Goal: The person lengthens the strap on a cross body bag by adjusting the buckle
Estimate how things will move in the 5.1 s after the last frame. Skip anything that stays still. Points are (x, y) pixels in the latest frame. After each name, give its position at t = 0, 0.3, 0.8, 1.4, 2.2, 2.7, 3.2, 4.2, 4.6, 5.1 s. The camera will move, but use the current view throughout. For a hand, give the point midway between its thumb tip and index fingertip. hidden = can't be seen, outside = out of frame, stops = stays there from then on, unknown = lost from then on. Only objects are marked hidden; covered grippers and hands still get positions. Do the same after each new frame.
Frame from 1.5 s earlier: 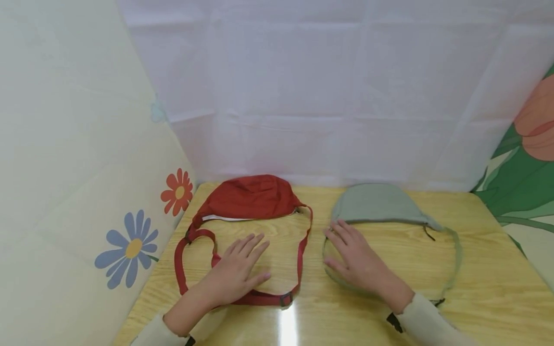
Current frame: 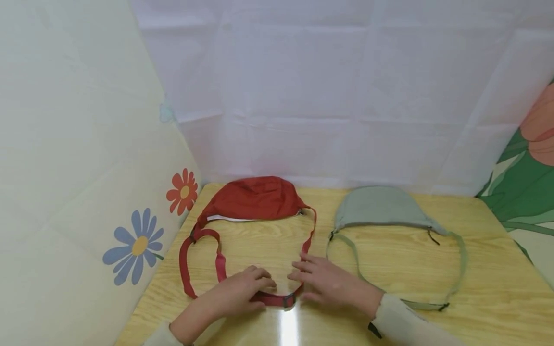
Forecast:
left hand: (254, 294) (251, 296) (244, 276) (253, 247) (256, 241) (251, 245) (247, 247) (249, 248) stops
right hand: (276, 284) (279, 290) (282, 271) (281, 245) (272, 240) stops

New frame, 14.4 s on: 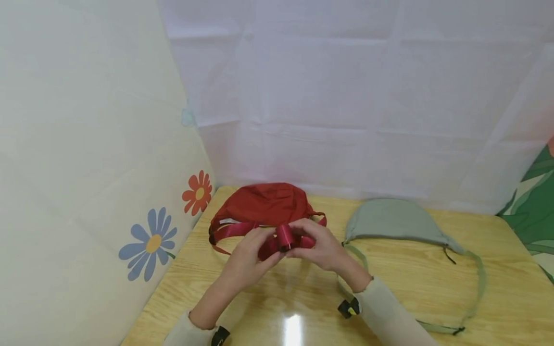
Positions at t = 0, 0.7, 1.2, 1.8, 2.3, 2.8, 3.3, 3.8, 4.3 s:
left hand: (265, 240) (263, 240) (261, 241) (266, 243) (257, 241) stops
right hand: (267, 240) (268, 239) (271, 233) (269, 239) (277, 234) (266, 235) (265, 238) (273, 232) (265, 235)

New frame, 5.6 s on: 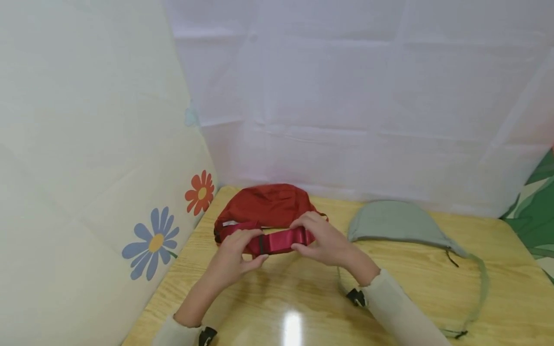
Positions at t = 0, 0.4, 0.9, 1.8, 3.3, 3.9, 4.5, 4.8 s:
left hand: (249, 244) (250, 245) (251, 245) (249, 246) (244, 245) (242, 244) (238, 244) (237, 243)
right hand: (274, 237) (273, 238) (259, 243) (259, 245) (257, 245) (260, 244) stops

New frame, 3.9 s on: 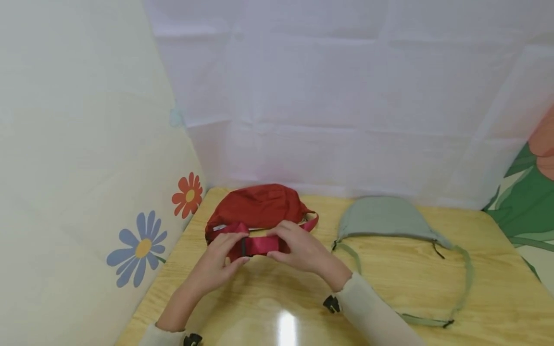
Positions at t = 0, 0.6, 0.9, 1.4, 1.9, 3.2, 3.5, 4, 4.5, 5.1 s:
left hand: (232, 245) (228, 245) (227, 245) (222, 245) (221, 244) (218, 246) (217, 247) (216, 248) (215, 247) (214, 243)
right hand: (251, 245) (252, 243) (252, 242) (252, 241) (253, 239) (262, 226) (260, 231) (249, 237) (253, 236) (259, 232)

